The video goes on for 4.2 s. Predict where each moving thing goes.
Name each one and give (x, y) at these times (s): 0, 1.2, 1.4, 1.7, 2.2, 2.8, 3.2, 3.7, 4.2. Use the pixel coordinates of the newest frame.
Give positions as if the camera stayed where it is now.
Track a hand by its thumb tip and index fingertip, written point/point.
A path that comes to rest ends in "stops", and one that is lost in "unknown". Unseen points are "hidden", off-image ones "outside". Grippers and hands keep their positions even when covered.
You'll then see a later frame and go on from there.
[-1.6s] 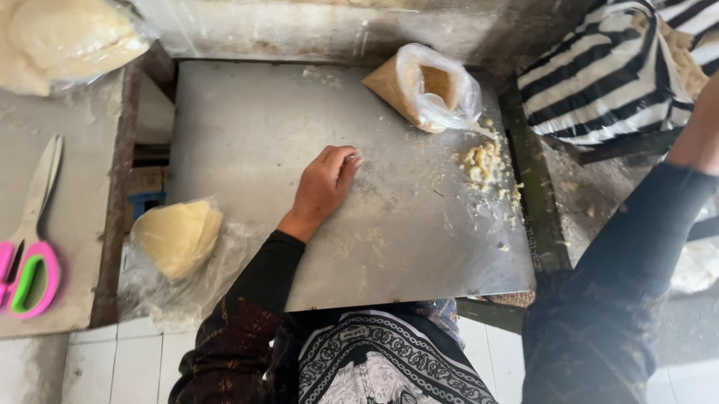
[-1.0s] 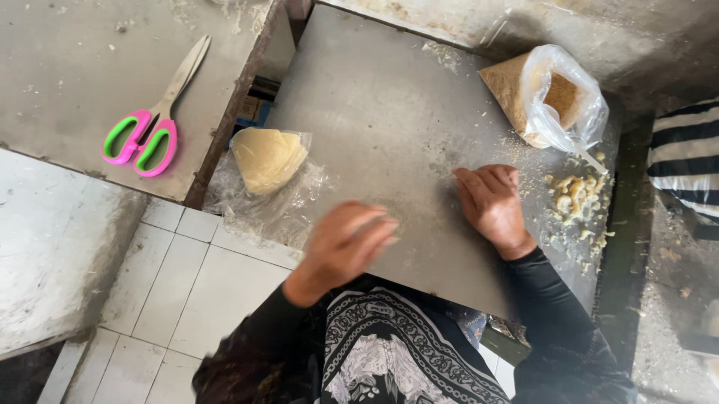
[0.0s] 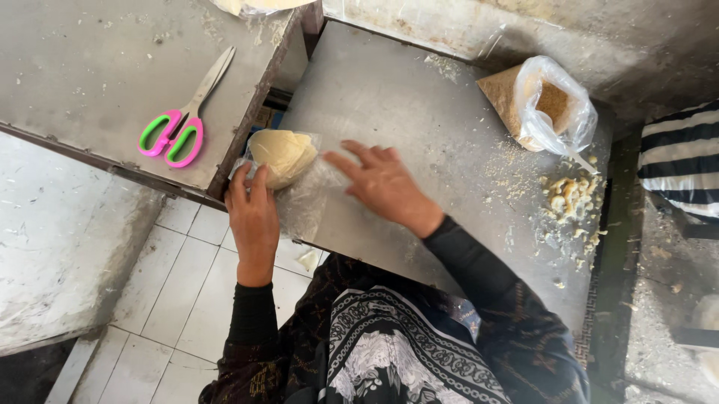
clear plastic bag of triangular pastry wrappers: (283, 166) (391, 190) (403, 207) (407, 213) (401, 212) (404, 213) (409, 210) stops
left hand: (269, 192)/(266, 169) (343, 182)/(347, 203) (323, 185)/(326, 198) (354, 183)/(348, 181) (355, 173)/(357, 168) (361, 177)/(362, 169) (377, 179)/(374, 160) (376, 180)/(379, 164) (380, 184)/(382, 162)
right hand: (350, 191)/(332, 157) (520, 237)/(518, 234) (520, 278)/(522, 273) (505, 279)/(509, 264) (400, 234)/(390, 209) (387, 204)/(388, 171) (400, 196)/(402, 169) (404, 186)/(403, 164) (408, 183)/(406, 168)

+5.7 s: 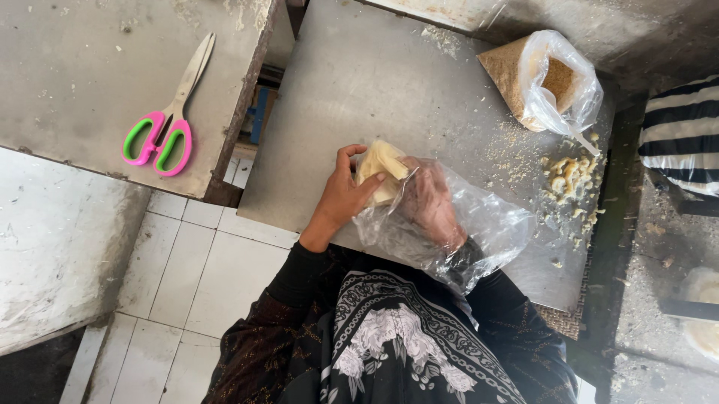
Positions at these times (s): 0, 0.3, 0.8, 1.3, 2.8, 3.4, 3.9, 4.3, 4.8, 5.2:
clear plastic bag of triangular pastry wrappers: (404, 204) (406, 204) (362, 192) (357, 200) (337, 197) (299, 183) (294, 183) (294, 179) (286, 178) (286, 178)
stack of triangular pastry wrappers: hidden (401, 171) (479, 210) (497, 227) (497, 227) (497, 227) (497, 227) (496, 225) (498, 227) (496, 213)
left hand: (381, 176)/(363, 148) (374, 175)/(359, 157) (314, 173)/(305, 157) (371, 271)/(372, 206) (352, 224)/(347, 217) (305, 221)/(310, 220) (282, 224)/(293, 220) (310, 241)/(306, 214) (421, 207)/(422, 197) (446, 148)/(445, 142)
right hand: (407, 183)/(410, 159) (422, 180)/(417, 165) (498, 215)/(504, 192) (514, 220)/(533, 201) (339, 226)/(324, 215) (335, 150)/(317, 143) (495, 211)/(499, 187) (500, 225)/(509, 195) (497, 222)/(504, 204) (499, 208)/(502, 195)

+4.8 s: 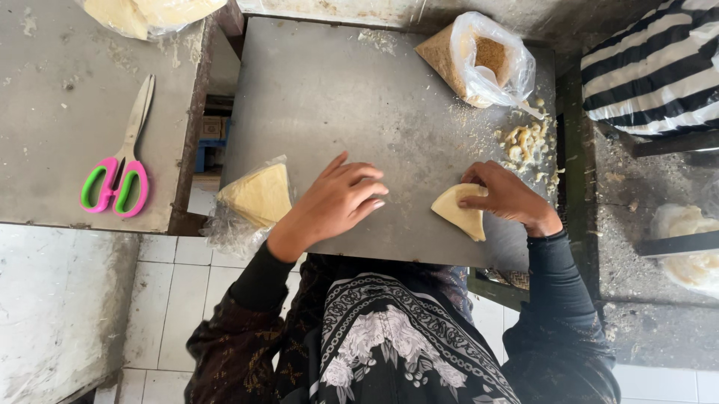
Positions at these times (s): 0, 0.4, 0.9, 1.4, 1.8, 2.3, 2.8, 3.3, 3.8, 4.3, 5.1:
stack of triangular pastry wrappers: (462, 209) (453, 196) (367, 82) (355, 79) (352, 73) (355, 74) (320, 64) (299, 63) (297, 63) (305, 57) (309, 60)
thin triangular pastry wrapper: hidden hidden hidden hidden hidden (368, 75) (374, 63) (338, 37) (335, 43) stops
left hand: (380, 204)/(380, 194) (388, 144)/(387, 139) (336, 83)/(367, 85) (328, 86)/(348, 81) (341, 85)/(351, 79) (347, 80)/(354, 76) (316, 69)/(312, 66) (286, 70)/(285, 66) (286, 70)/(285, 67) (283, 71)/(293, 56) (306, 69)/(311, 72)
right hand: (461, 204)/(465, 185) (455, 191)/(457, 178) (371, 113)/(372, 97) (361, 105)/(370, 79) (362, 99)/(367, 79) (376, 84)/(375, 76) (391, 57)/(387, 54) (341, 52)/(340, 48) (337, 67)/(333, 59) (333, 54)/(330, 33) (325, 63)/(321, 52)

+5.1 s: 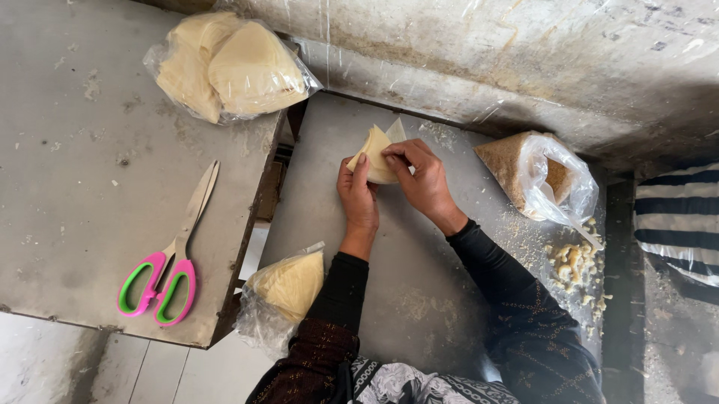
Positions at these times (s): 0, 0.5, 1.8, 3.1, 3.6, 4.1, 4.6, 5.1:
stack of triangular pastry wrappers: (374, 157) (375, 160) (353, 160) (375, 158) (353, 157) (348, 157) (351, 157) (371, 153)
thin triangular pastry wrapper: hidden hidden hidden (390, 161) (426, 130) (396, 148) (394, 148) (399, 141)
left hand: (363, 157)/(367, 158) (374, 157)/(370, 157) (337, 156)/(338, 157) (378, 162)/(371, 155) (347, 154)/(342, 154) (339, 156)/(335, 154) (340, 156)/(338, 154) (353, 158)/(363, 153)
right hand: (387, 159)/(386, 149) (393, 158)/(391, 151) (392, 166)/(387, 157) (396, 168)/(392, 158) (436, 131)/(435, 129) (396, 176)/(387, 162) (385, 181)/(383, 169) (383, 178)/(390, 158)

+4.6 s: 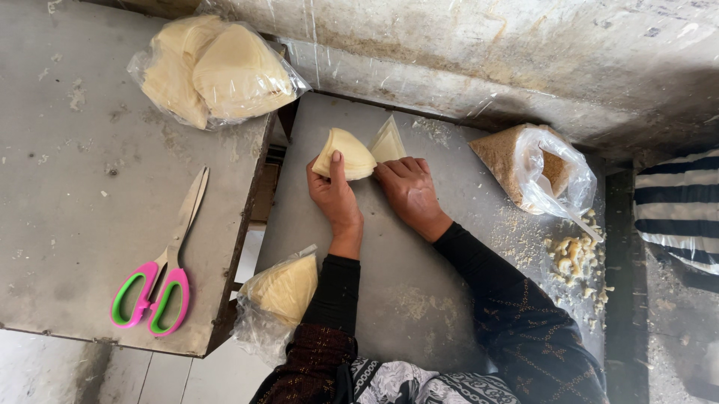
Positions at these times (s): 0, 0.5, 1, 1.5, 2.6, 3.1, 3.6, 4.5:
stack of triangular pastry wrappers: (345, 156) (365, 152) (369, 154) (370, 159) (343, 158) (347, 157) (362, 154) (338, 158)
left hand: (334, 155)/(332, 154) (347, 157)/(357, 152) (371, 161)/(368, 155) (365, 158)/(364, 155) (333, 155)/(333, 156) (335, 155)/(337, 155) (347, 159)/(354, 155) (318, 159)/(326, 154)
right hand: (380, 179)/(377, 168) (377, 176)/(383, 155) (382, 175)/(389, 154) (402, 155)/(400, 150) (391, 186)/(383, 172) (384, 186)/(383, 174) (375, 177)/(378, 152) (397, 182)/(389, 168)

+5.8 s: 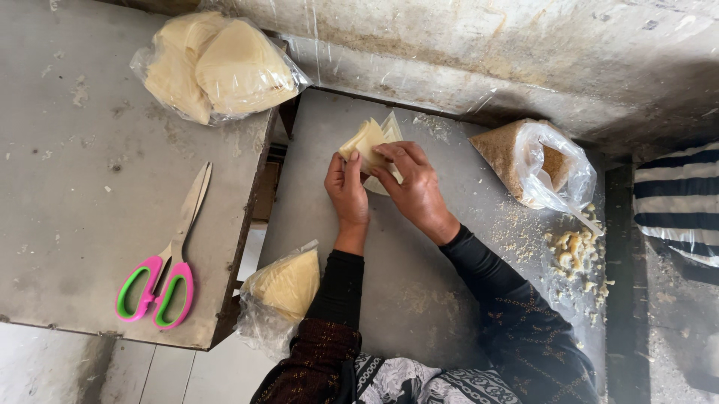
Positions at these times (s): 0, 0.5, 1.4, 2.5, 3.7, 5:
stack of triangular pastry wrappers: (365, 146) (371, 167) (355, 228) (347, 232) (348, 235) (361, 240)
thin triangular pastry wrapper: hidden hidden (405, 174) (377, 164) hidden hidden
left hand: (355, 154)/(361, 154) (384, 170)/(378, 161) (345, 231)/(342, 220) (336, 234)/(332, 224) (339, 237)/(334, 224) (362, 243)/(358, 231)
right hand: (376, 169)/(379, 147) (393, 180)/(391, 167) (422, 172)/(419, 165) (402, 151)/(394, 149) (371, 202)/(368, 189) (378, 257)/(379, 233)

